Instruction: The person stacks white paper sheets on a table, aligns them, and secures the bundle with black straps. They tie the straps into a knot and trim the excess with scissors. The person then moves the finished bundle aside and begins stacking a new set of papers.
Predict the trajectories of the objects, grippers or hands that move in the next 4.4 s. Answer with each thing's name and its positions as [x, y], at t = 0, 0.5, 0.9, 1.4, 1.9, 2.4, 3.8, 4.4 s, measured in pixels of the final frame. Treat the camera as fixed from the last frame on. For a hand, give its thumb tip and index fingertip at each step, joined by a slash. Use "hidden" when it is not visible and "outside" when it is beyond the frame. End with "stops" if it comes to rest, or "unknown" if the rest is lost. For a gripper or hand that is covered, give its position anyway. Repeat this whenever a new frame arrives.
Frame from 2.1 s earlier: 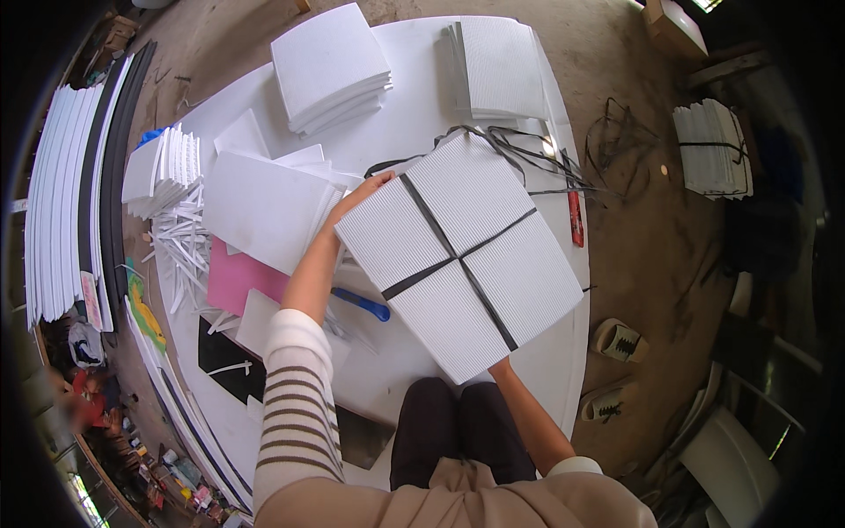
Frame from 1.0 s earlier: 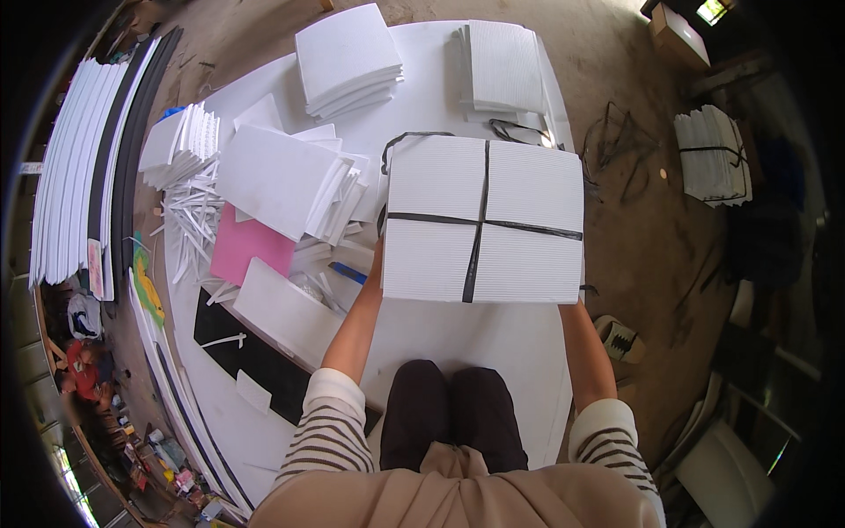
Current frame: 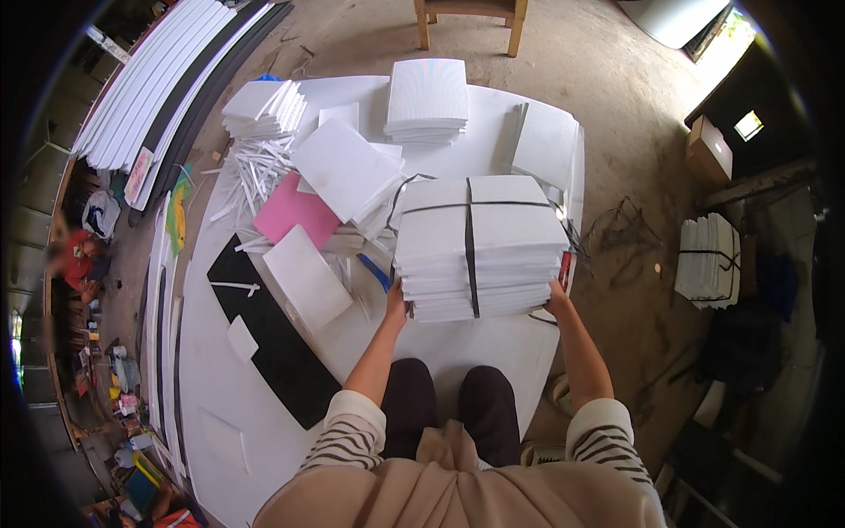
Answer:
bundle of white sheets: [478, 246] [473, 253] [473, 263] [472, 249] [472, 198] [479, 203] [473, 269] [473, 269]
black tying strap: [470, 218] [472, 250] [470, 261] [476, 246] [473, 201] [479, 203] [478, 270] [480, 260]
left hand: [406, 279]/[411, 277] [397, 288]/[405, 294] [394, 306]/[403, 302] [384, 269]/[395, 267] [389, 185]/[399, 185] [398, 190]/[406, 201] [374, 237]/[366, 231] [390, 218]/[382, 212]
right hand: [541, 270]/[528, 270] [538, 282]/[529, 285] [543, 293]/[534, 294] [544, 278]/[532, 277] [545, 200]/[536, 205] [548, 196]/[543, 209] [558, 238]/[565, 244] [479, 241]/[486, 236]

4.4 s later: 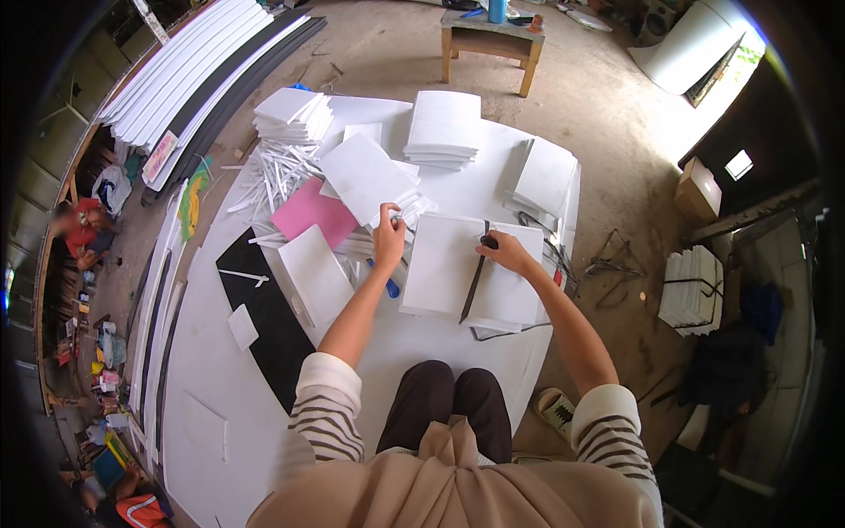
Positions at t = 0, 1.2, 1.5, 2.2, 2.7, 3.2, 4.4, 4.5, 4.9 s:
bundle of white sheets: [471, 271] [471, 271] [471, 271] [471, 271] [471, 271] [471, 271] [480, 285] [468, 284] [471, 281]
left hand: [403, 220]/[395, 215] [450, 256]/[450, 246] [447, 255]/[441, 245] [444, 247]/[436, 244] [441, 248]/[433, 247] [438, 245]/[427, 233] [473, 228]/[472, 228] [470, 223]/[469, 223] [464, 236]/[462, 237]
right hand: [479, 247]/[485, 245] [463, 249]/[462, 249] [446, 241]/[448, 243] [426, 226]/[428, 230] [417, 220]/[420, 217] [426, 219]/[428, 222] [532, 251]/[534, 257] [524, 252]/[526, 256] [555, 285]/[559, 286]

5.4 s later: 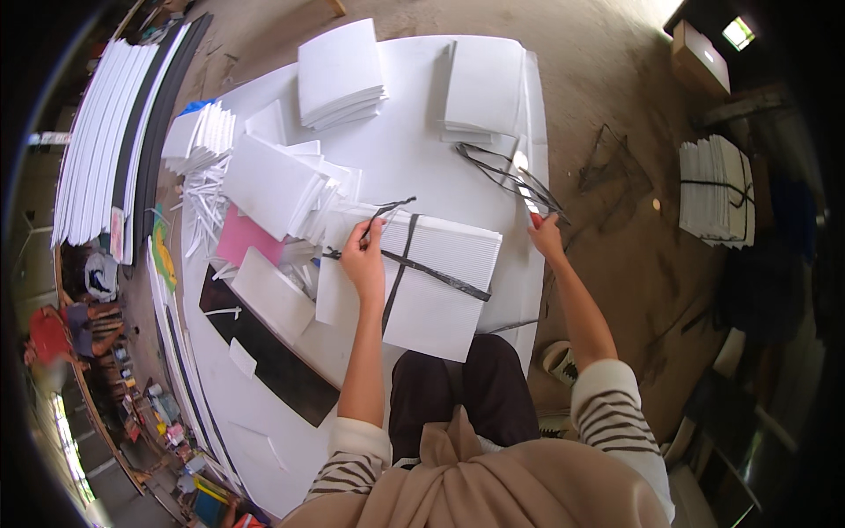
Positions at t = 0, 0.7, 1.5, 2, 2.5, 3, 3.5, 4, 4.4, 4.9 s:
black tying strap: [404, 261] [412, 238] [409, 249] [409, 252] [405, 262] [409, 264] [406, 269] [405, 258] [384, 268] [386, 254]
red utility knife: [535, 216] [428, 210] [385, 167] [374, 181] [425, 85] [494, 172] [494, 267] stops
left hand: [377, 220]/[378, 223] [366, 197]/[382, 198] [365, 207]/[378, 216] [363, 211]/[376, 225] [352, 227]/[368, 239] [348, 228]/[364, 244] [350, 231]/[367, 246] [324, 246]/[341, 258] [339, 275]/[357, 285] [365, 274]/[376, 271]
right hand: [531, 227]/[548, 221] [435, 204]/[450, 195] [396, 170]/[405, 158] [381, 187]/[394, 177] [423, 95]/[442, 92] [487, 184]/[493, 180] [436, 246]/[437, 240] [421, 264]/[428, 270] [395, 231]/[405, 235] [404, 248]/[409, 251]

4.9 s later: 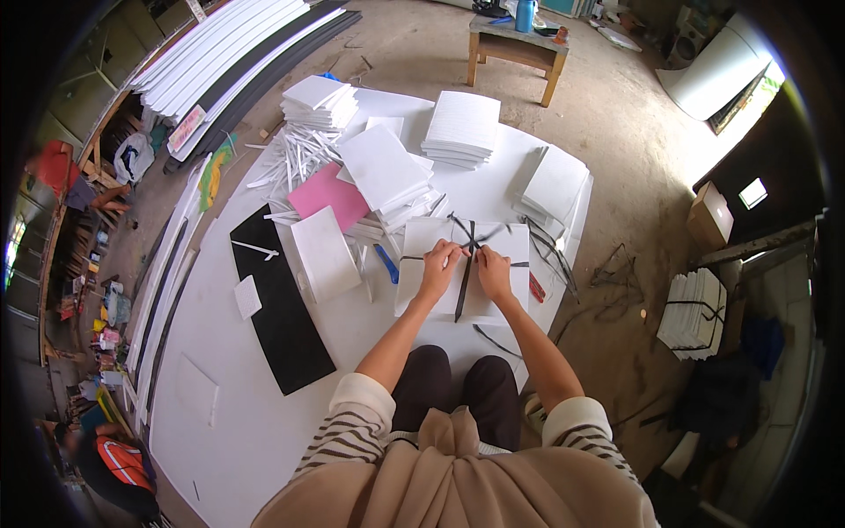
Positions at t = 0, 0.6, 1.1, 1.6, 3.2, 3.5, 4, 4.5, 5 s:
left hand: [458, 249]/[462, 254] [466, 257]/[465, 259] [467, 248]/[462, 247] [471, 247]/[464, 245] [433, 232]/[443, 246] [439, 220]/[448, 236] [463, 239]/[457, 244] [449, 251]/[440, 244] [462, 252]/[462, 257]
right hand: [479, 253]/[479, 259] [472, 254]/[469, 262] [470, 251]/[470, 263] [478, 244]/[478, 243] [488, 263]/[488, 270] [494, 229]/[490, 246] [486, 241]/[481, 252] [472, 250]/[477, 256] [476, 247]/[478, 256]

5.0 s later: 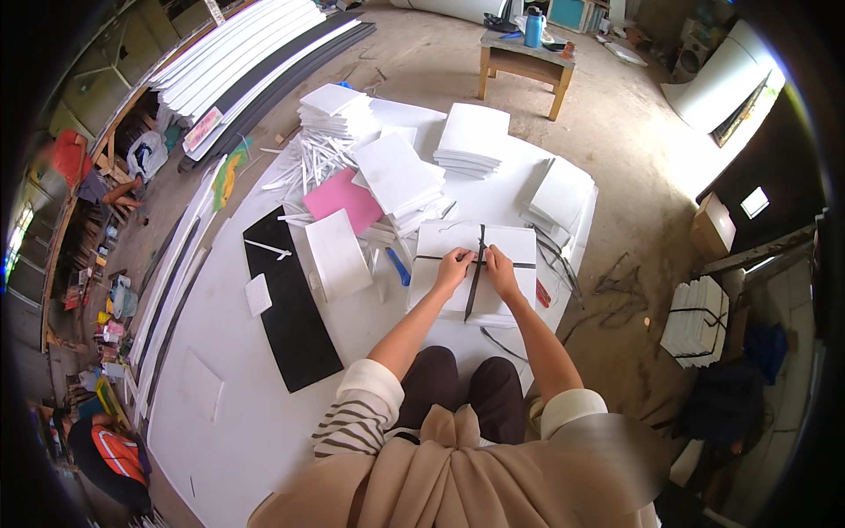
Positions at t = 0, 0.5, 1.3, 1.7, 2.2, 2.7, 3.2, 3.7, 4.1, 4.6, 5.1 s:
left hand: [474, 254]/[474, 259] [483, 263]/[480, 263] [477, 254]/[476, 258] [464, 246]/[464, 252] [456, 252]/[449, 255] [465, 256]/[456, 256] [460, 244]/[455, 254] [467, 249]/[455, 257] [465, 257]/[452, 261] [468, 262]/[461, 260] [464, 264]/[461, 263]
right hand: [488, 250]/[490, 258] [481, 227]/[480, 240] [484, 257]/[477, 250] [492, 239]/[485, 250] [489, 260]/[491, 263] [484, 265]/[491, 256] [483, 257]/[489, 258] [485, 259]/[499, 263] stops

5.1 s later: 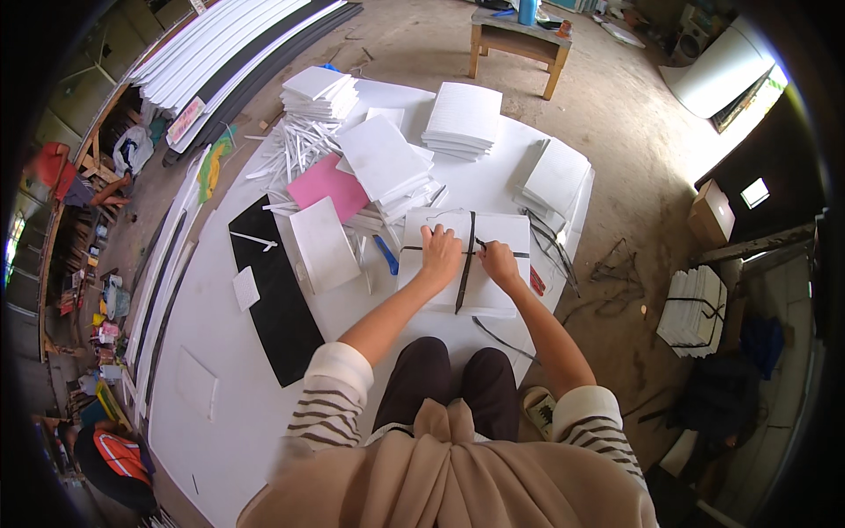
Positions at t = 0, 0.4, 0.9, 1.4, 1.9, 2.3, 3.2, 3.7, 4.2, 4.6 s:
left hand: [455, 254]/[451, 254] [461, 257]/[459, 257] [477, 252]/[475, 251] [474, 251]/[469, 254] [469, 253]/[461, 253] [471, 254]/[464, 253] [474, 249]/[469, 247] [465, 256]/[462, 251] [455, 259]/[453, 256] [468, 272]/[457, 240]
right hand: [481, 252]/[487, 255] [482, 252]/[489, 255] [477, 246]/[488, 250] [475, 240]/[470, 233] [478, 256]/[477, 250] [479, 256]/[479, 251] [480, 252]/[482, 248] [487, 250]/[478, 241] [498, 253]/[488, 244] [477, 261]/[478, 237]

